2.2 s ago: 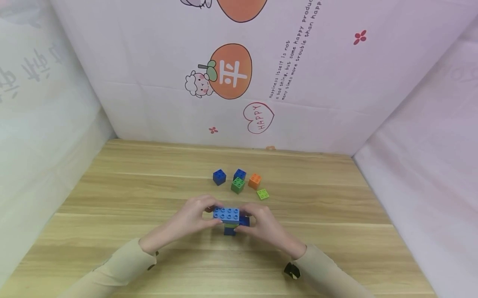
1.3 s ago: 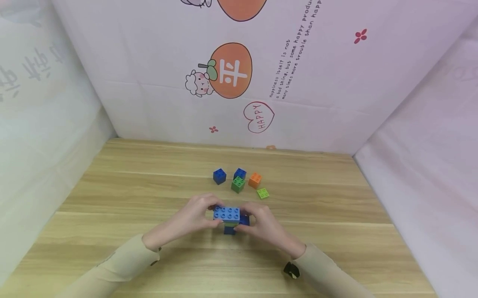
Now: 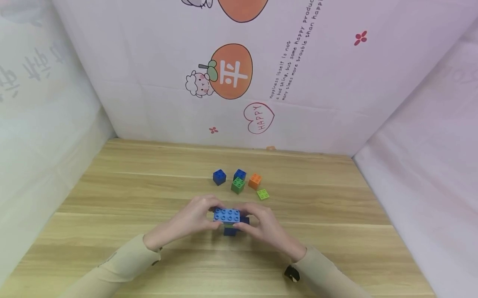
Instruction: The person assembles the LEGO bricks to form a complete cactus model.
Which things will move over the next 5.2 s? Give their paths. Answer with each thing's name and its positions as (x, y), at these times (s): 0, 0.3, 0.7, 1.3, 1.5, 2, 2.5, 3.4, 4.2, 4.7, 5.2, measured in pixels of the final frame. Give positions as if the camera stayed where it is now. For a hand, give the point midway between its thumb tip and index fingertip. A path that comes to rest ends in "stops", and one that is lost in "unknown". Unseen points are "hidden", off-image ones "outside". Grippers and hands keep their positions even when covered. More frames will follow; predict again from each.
dark blue square LEGO brick: (219, 177) (219, 177) (219, 177) (219, 177) (219, 177) (219, 177) (219, 176) (217, 177) (214, 186) (213, 190) (212, 194)
left hand: (231, 217) (231, 217) (232, 213) (221, 181) (220, 176) (224, 174) (227, 177) (225, 177) (223, 186) (220, 189) (219, 192)

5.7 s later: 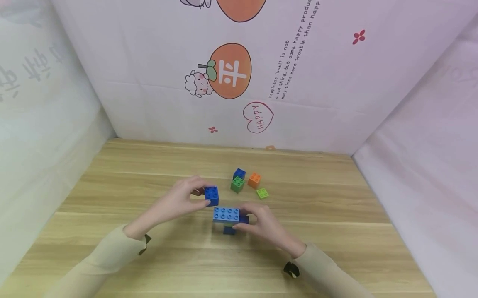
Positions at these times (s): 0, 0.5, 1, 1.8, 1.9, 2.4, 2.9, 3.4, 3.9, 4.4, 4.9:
dark blue square LEGO brick: (211, 196) (213, 203) (212, 207) stops
left hand: (219, 195) (221, 202) (220, 207) stops

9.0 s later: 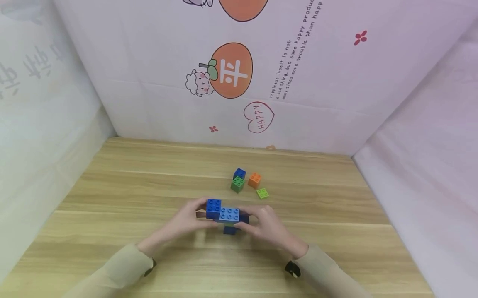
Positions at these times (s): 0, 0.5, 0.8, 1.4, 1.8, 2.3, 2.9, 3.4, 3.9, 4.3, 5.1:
lime green flat LEGO brick: (262, 193) (262, 193) (262, 193) (262, 193) (262, 193) (261, 193) (262, 192) (263, 194) (261, 199) (258, 204) (250, 214)
right hand: (240, 218) (240, 218) (240, 218) (264, 195) (272, 195) (269, 198) (270, 197) (272, 197) (269, 202) (266, 208) (259, 216)

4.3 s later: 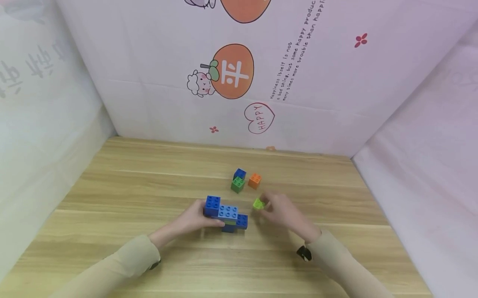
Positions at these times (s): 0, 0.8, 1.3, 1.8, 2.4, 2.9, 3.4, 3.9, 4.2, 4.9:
lime green flat LEGO brick: (258, 204) (251, 214) (249, 217) stops
right hand: (266, 208) (260, 217) (256, 219) (255, 220) (255, 220) (254, 220) (254, 219) (253, 219) (254, 220) (261, 200)

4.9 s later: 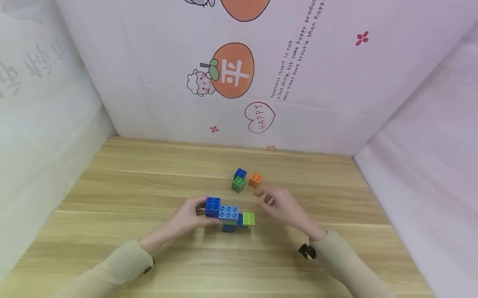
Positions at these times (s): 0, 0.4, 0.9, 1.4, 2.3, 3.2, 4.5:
orange square LEGO brick: (255, 180) (255, 180) (255, 180) (255, 181) (255, 181) (256, 183) (259, 197)
right hand: (262, 200) (265, 188) (267, 181) (267, 176) (265, 181) (266, 183) (267, 199)

